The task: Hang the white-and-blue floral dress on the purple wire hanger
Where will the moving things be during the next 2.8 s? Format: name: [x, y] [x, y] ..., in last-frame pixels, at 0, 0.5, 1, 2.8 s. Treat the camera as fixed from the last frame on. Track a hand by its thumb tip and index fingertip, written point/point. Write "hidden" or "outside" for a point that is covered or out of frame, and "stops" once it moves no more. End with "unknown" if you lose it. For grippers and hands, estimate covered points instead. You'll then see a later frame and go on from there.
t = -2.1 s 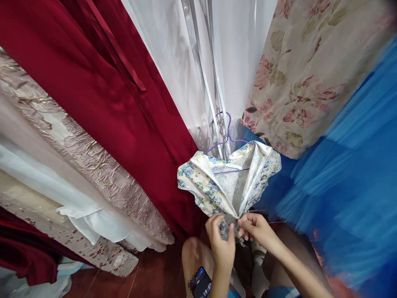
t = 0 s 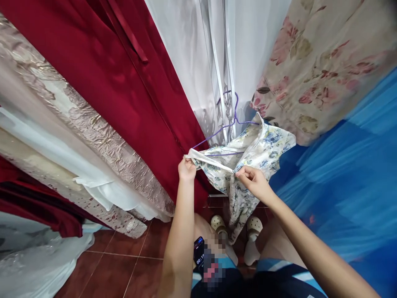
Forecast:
white-and-blue floral dress: [243, 170] [254, 166] [265, 167] [258, 205]
right hand: [237, 173]/[242, 179] [245, 180]/[248, 169] [270, 163]/[253, 171] [281, 187]/[282, 189]

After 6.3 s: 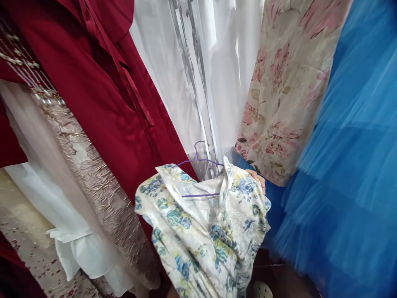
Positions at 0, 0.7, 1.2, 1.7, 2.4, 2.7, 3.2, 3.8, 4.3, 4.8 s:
white-and-blue floral dress: hidden hidden [211, 233] [212, 233] [227, 215] [228, 216] [219, 216] [218, 221] stops

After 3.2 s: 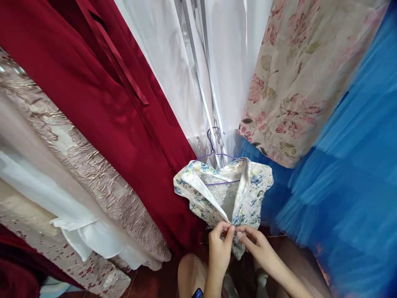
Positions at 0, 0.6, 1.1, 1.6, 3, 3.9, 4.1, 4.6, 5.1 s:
white-and-blue floral dress: [225, 199] [224, 204] [224, 203] [225, 202] [228, 207] [230, 212] [226, 211] [223, 193] [245, 210]
left hand: [233, 228]/[234, 232] [232, 236]/[237, 243] [230, 240]/[234, 244] [231, 236]/[232, 237] [235, 249]/[239, 256] [220, 211]/[223, 202] [218, 177]/[220, 170] [179, 162]/[182, 163] unknown
right hand: [239, 233]/[235, 235] [233, 234]/[233, 242] [234, 232]/[233, 241] [231, 236]/[234, 247] [241, 240]/[245, 254] [229, 174]/[225, 179] [228, 176]/[226, 181] [231, 192]/[233, 198] [241, 218]/[246, 227]

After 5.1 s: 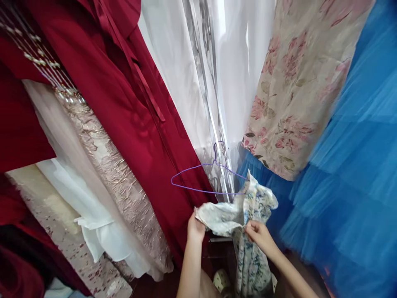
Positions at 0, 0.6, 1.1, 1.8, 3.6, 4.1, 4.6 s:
white-and-blue floral dress: [248, 219] [248, 255] [249, 226] [232, 210] [232, 226] [229, 231] [239, 226]
purple wire hanger: [215, 174] [215, 174] [215, 174] [215, 174] [240, 161] [234, 169] [232, 166]
right hand: [244, 227]/[249, 236] [247, 235]/[243, 239] [250, 176]/[250, 179] [247, 174]/[243, 176] unknown

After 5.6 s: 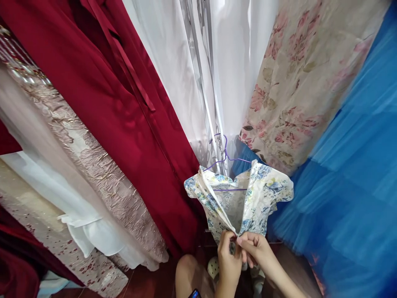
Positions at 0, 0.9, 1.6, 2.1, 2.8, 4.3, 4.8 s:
white-and-blue floral dress: [239, 207] [237, 212] [241, 202] [245, 210] [260, 239] [238, 220] [248, 208]
purple wire hanger: [226, 165] [226, 165] [226, 165] [226, 165] [226, 165] [226, 165] [238, 154]
left hand: [239, 242]/[241, 244] [242, 244]/[249, 238] [207, 162]/[209, 163] [199, 194]/[200, 195] [251, 219]/[254, 220] [203, 184]/[200, 186] [207, 186]/[210, 189]
right hand: [239, 235]/[243, 250] [234, 173]/[234, 179] [235, 185]/[238, 192] [246, 212]/[249, 220] [245, 246]/[238, 241] [264, 204]/[264, 207] [267, 163]/[262, 161]

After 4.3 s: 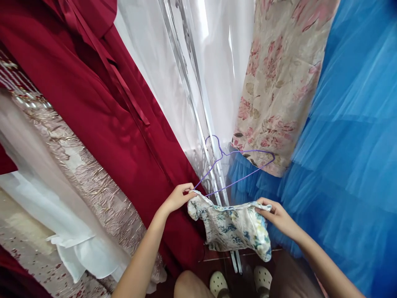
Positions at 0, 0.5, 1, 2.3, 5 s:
white-and-blue floral dress: [233, 225] [241, 212] [246, 214] [233, 226] [209, 222]
purple wire hanger: [227, 166] [228, 161] [227, 163] [208, 172] [208, 172]
left hand: [197, 192]/[195, 194] [201, 194]/[205, 196] [204, 191]/[207, 199] [196, 182]/[197, 180] [189, 247]/[181, 245]
right hand: [256, 207]/[256, 211] [256, 168]/[252, 166] [258, 167]/[255, 167] [260, 209]/[254, 207] [223, 238]/[229, 248]

